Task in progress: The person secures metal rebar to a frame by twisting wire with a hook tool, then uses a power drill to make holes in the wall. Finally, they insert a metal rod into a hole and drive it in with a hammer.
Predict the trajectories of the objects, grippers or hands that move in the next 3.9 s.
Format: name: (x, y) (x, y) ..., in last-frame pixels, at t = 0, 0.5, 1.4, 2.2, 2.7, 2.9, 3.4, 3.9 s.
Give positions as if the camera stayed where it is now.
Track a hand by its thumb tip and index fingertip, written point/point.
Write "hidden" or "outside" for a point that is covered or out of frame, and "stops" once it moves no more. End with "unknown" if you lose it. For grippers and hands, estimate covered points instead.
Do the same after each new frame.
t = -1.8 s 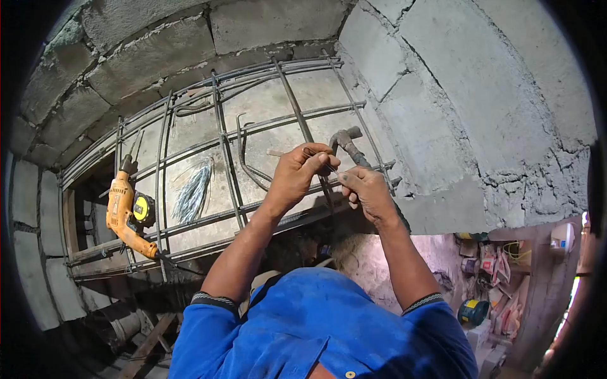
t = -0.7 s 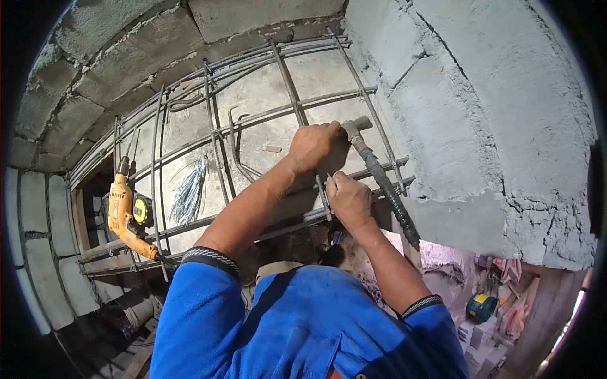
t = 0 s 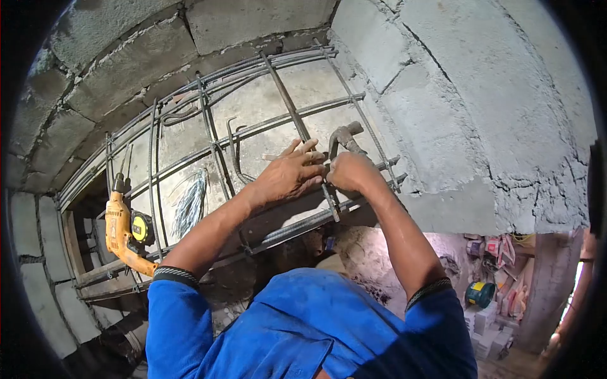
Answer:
short piece of tie wire: (325, 169) (329, 173) (329, 183) (326, 180) (325, 178) (324, 176) (323, 174) (322, 188)
left hand: (318, 178)/(323, 166) (317, 186)/(328, 177) (321, 185)/(322, 178) (317, 188)/(321, 175) (310, 193)/(319, 180) (308, 191)/(320, 180) (319, 194)/(325, 175) (315, 198)/(320, 179)
right hand: (334, 175)/(340, 174) (332, 174)/(338, 174) (335, 178)/(336, 187) (332, 178)/(337, 183) (330, 180)/(337, 184) (326, 181)/(331, 180) (325, 170)/(328, 169) (326, 192)/(330, 188)

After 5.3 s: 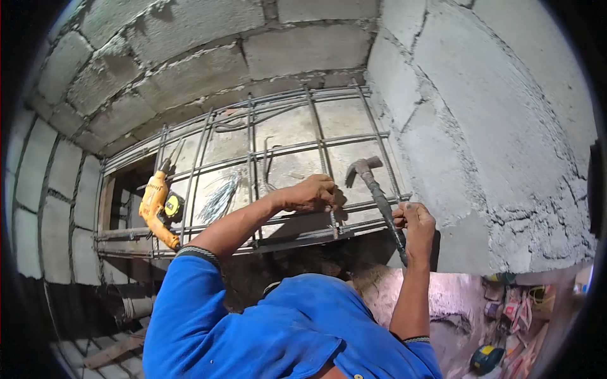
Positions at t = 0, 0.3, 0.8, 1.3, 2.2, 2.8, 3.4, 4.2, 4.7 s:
bent steel hook tool: (265, 173) (265, 173) (262, 170) (315, 138) (315, 220) (319, 199) (355, 196) (302, 185) (366, 221)
left hand: (330, 212)/(333, 207) (325, 207)/(335, 198) (327, 211)/(333, 209) (320, 209)/(332, 208) (316, 205)/(333, 199) (318, 218)/(334, 200) (326, 224)/(330, 199) (323, 217)/(330, 200) (323, 214)/(329, 191)
right hand: (410, 201)/(401, 207) (289, 179)/(291, 179) (269, 196)/(274, 191) (313, 158)/(333, 160) (335, 231)/(337, 215) (324, 205)/(341, 204) (372, 196)/(385, 214) (284, 191)/(286, 172) (393, 185)/(391, 204)

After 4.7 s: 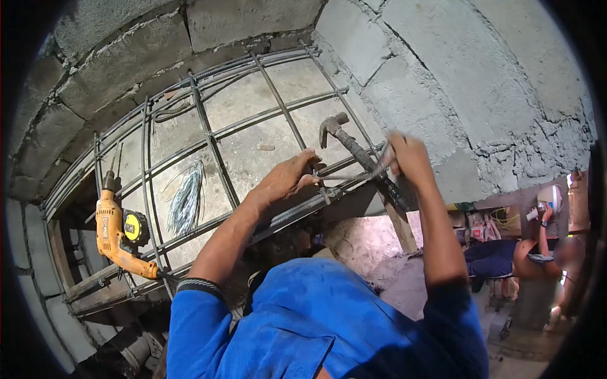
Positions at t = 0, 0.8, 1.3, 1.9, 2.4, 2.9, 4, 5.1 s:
bent steel hook tool: (368, 176) (311, 229) (295, 224) (293, 185) (290, 145) (337, 147) (363, 169) (329, 283)
left hand: (317, 180)/(314, 155) (307, 243)/(315, 239) (285, 240)/(297, 239) (298, 158)/(282, 168) (223, 250)/(251, 237) (324, 354)/(322, 352) (274, 358)/(275, 357) (259, 350)/(260, 351)
right hand: (390, 136)/(387, 154) (329, 266)/(335, 262) (338, 251)/(335, 240) (365, 172)/(363, 169) (294, 165)/(290, 148) (328, 99)/(335, 115) (378, 125)/(370, 139) (314, 292)/(318, 277)

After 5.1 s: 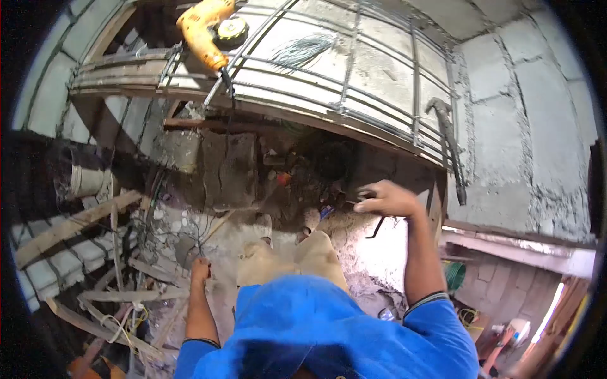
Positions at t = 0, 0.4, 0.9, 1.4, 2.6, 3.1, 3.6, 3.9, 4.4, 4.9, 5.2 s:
bent steel hook tool: (376, 210) hidden hidden hidden hidden (318, 206) (405, 218) (417, 206) (416, 164) (438, 158) (439, 159)
left hand: (207, 258)/(207, 260) (278, 275)/(264, 260) (274, 272)/(254, 265) (273, 267)/(252, 260) (281, 368)/(278, 366) (267, 368)/(255, 370) (253, 239)/(251, 226) (406, 176)/(409, 182) (437, 147)/(425, 143) (406, 104)/(405, 114) unknown
right hand: (358, 207)/(364, 201) (324, 194)/(327, 196) (296, 181)/(301, 181) (333, 197)/(336, 193) (345, 164)/(339, 165) (299, 169)/(300, 168) (479, 194)/(446, 191) (471, 190)/(445, 183) (416, 189)/(419, 186) (433, 156)/(437, 159) (439, 153)/(443, 158)

